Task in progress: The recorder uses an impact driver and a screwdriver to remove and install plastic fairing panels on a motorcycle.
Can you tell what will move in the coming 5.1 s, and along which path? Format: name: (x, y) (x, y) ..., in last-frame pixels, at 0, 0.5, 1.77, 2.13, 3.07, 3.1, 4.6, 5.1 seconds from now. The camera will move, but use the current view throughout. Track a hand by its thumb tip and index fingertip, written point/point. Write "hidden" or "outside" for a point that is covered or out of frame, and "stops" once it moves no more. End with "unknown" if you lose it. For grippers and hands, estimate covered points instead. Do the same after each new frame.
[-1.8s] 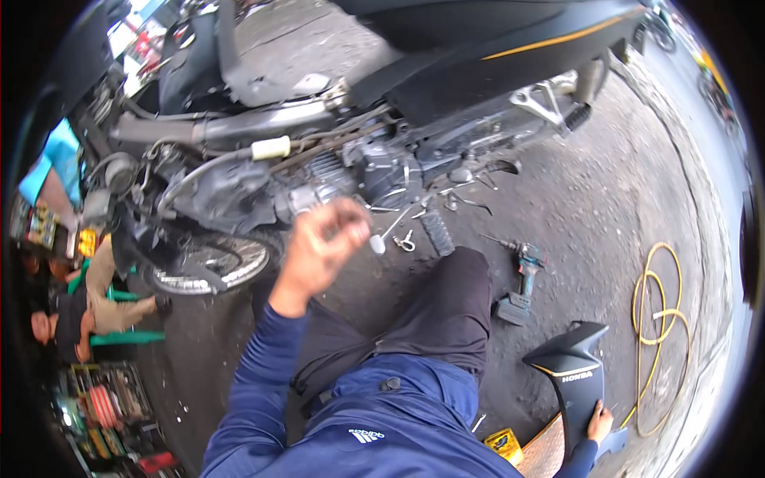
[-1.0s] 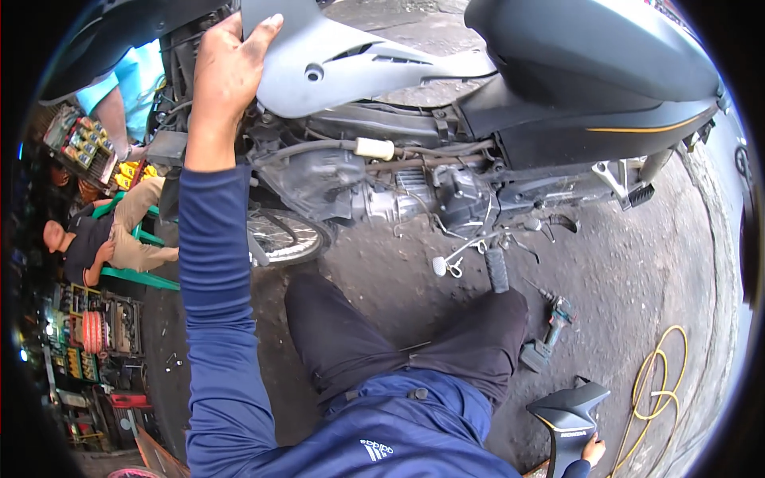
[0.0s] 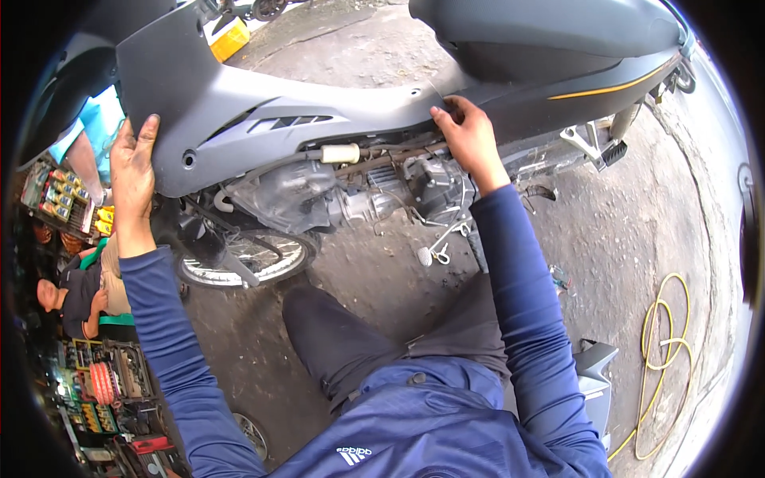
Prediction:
grey vented centre cover panel: (245, 114) (265, 100) (265, 100) (265, 100) (265, 100) (265, 100) (265, 100) hidden
teal cordless impact driver: (558, 282) (558, 282) hidden hidden outside outside (153, 83) (136, 114)
screwdriver bit with socket adapter: (537, 262) (537, 262) hidden hidden outside outside hidden (129, 127)
left hand: (153, 114)/(154, 104) (150, 236)/(145, 215) (623, 59)/(603, 19) (589, 8)/(583, 15) outside (580, 1)/outside unknown
right hand: (435, 111)/(449, 104) (578, 269)/(582, 279) (722, 301)/(716, 293) unknown

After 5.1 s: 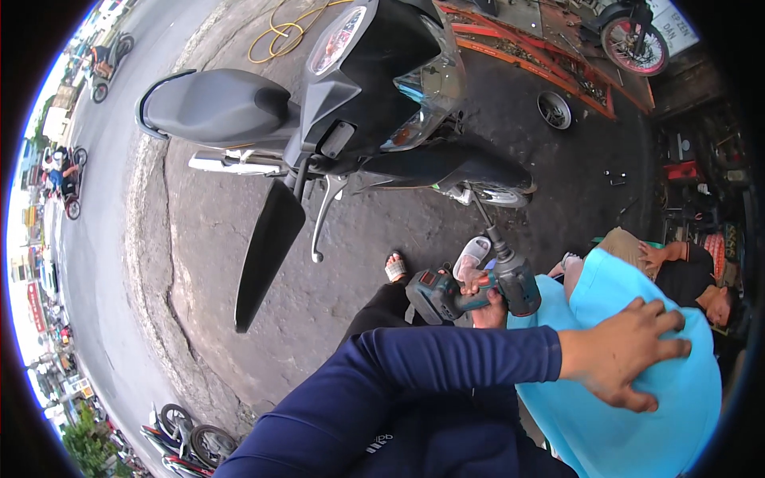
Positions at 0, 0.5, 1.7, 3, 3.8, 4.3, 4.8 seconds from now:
teal cordless impact driver: (496, 289) (531, 228) (544, 151) (545, 160) (522, 260) (455, 272) (451, 266)
screwdriver bit with socket adapter: (486, 220) (501, 182) (487, 149) (488, 152) (487, 238) (436, 260) (431, 248)
left hand: (639, 401)/(683, 335) (482, 174)/(482, 175) (464, 161)/(474, 158) (467, 167)/(465, 155) (474, 242)/(478, 233) (428, 257)/(428, 256) (320, 299)/(315, 297)
right hand: (492, 292)/(483, 272) (526, 238)/(514, 230) (548, 186)/(540, 169) (542, 200)/(536, 186) (510, 282)/(498, 273) (449, 282)/(458, 281) (413, 331)/(419, 336)

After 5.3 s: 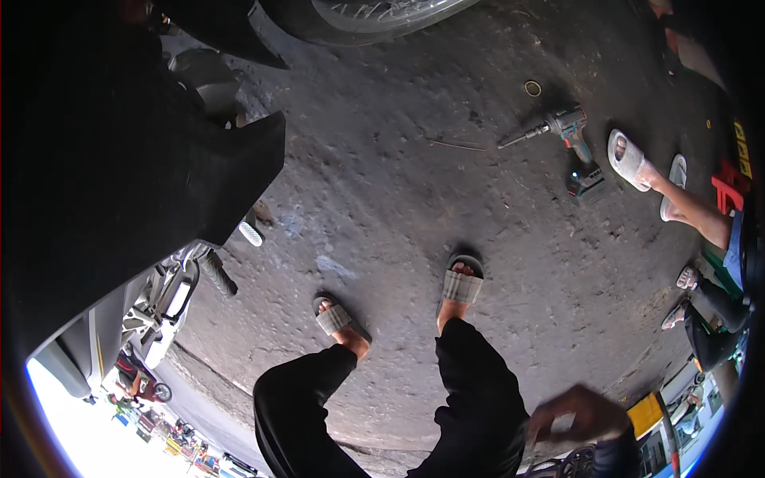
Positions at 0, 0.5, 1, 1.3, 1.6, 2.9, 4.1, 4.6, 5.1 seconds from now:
teal cordless impact driver: (575, 136) (613, 138) (458, 235) (417, 234) (398, 206) (400, 211) (391, 215) (417, 213) (458, 243)
screwdriver bit with socket adapter: (522, 137) (565, 132) (387, 208) (379, 169) (363, 139) (357, 137) (356, 134) (370, 136) (410, 165)
left hand: outside (505, 216)/(506, 207) (279, 232)/(293, 232) (324, 158)/(332, 149) (304, 139)/(320, 132) (293, 144)/(304, 130) (293, 136)/(303, 123) (305, 129)/(310, 125) (395, 143)/(381, 139)
right hand: (561, 375)/(558, 371) (612, 160)/(617, 148) (438, 264)/(443, 244) (388, 250)/(394, 233) (361, 218)/(367, 209) (361, 217)/(367, 204) (352, 223)/(360, 206) (383, 222)/(387, 204) (441, 262)/(429, 231)

